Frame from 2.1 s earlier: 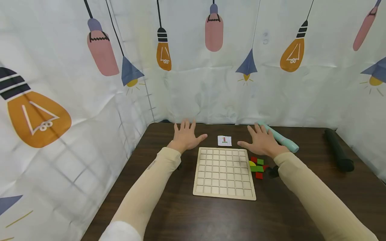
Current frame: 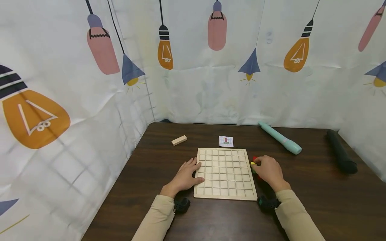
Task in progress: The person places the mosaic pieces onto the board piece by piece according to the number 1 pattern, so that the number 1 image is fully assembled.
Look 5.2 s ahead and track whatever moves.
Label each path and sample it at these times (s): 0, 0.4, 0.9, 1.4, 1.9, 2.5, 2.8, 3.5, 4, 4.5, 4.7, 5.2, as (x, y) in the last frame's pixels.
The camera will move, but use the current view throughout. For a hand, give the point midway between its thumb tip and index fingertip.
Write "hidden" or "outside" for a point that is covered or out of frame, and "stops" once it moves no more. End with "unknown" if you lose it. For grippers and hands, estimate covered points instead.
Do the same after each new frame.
yellow mosaic tile: (253, 164) (252, 162) (251, 163) (252, 162) (253, 162) (240, 160) (230, 157) (216, 157) stops
right hand: (249, 166) (249, 164) (248, 166) (250, 164) (249, 164) (236, 162) (226, 159) (211, 157) (210, 158) (209, 158) (209, 157) (213, 156)

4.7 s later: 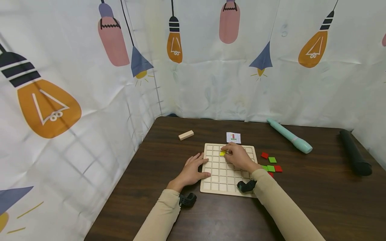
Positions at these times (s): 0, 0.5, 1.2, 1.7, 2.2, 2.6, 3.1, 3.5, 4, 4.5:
red mosaic tile: (265, 155) (265, 155) (265, 155) (265, 155) (265, 155) (266, 152) (262, 150) (246, 150) (233, 153) (232, 154)
right hand: (217, 154) (221, 152) (250, 153) (263, 155) (263, 157) (265, 155) (259, 151) (243, 153) (229, 155) (228, 154)

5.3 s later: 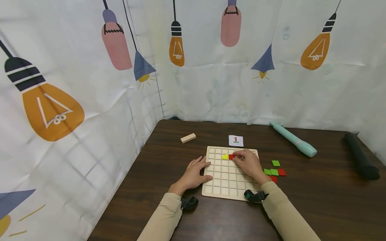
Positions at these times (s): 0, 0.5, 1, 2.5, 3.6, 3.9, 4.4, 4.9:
red mosaic tile: (282, 172) (282, 172) (282, 172) (281, 172) (284, 170) (283, 167) (272, 164) (260, 165)
right hand: (228, 158) (231, 157) (246, 155) (279, 171) (281, 174) (280, 169) (268, 167) (256, 167)

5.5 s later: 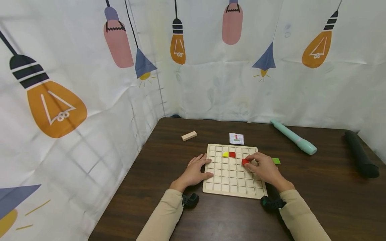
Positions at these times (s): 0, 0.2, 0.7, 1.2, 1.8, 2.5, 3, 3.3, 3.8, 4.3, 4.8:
red mosaic tile: (245, 162) (242, 161) (236, 157) (234, 161) stops
right hand: (241, 164) (238, 164) (231, 160) (229, 162) (228, 162) (228, 163) (230, 163) (237, 164) (254, 163) (269, 167) (269, 176)

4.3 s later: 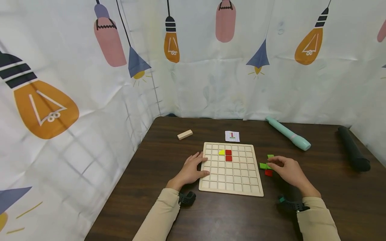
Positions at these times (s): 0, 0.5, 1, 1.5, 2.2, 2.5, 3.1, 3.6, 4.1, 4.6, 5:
red mosaic tile: (268, 173) (268, 172) (268, 172) (268, 171) (252, 166) (246, 163) (234, 166) (231, 164) stops
right hand: (264, 164) (264, 173) (265, 175) (265, 174) (249, 169) (242, 167) (230, 168) (226, 166) stops

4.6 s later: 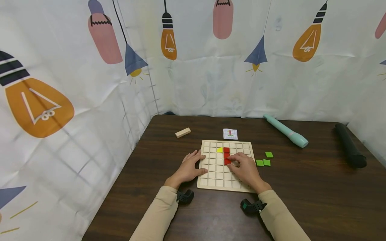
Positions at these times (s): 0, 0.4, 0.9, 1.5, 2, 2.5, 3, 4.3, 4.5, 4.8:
green mosaic tile: (269, 155) (269, 155) (269, 155) (269, 155) (269, 155) (268, 155) (268, 155) (268, 152) (265, 152) (254, 154)
right hand: (222, 163) (222, 163) (230, 160) (258, 156) (268, 156) (269, 155) (268, 156) (267, 153) (263, 152) (251, 156)

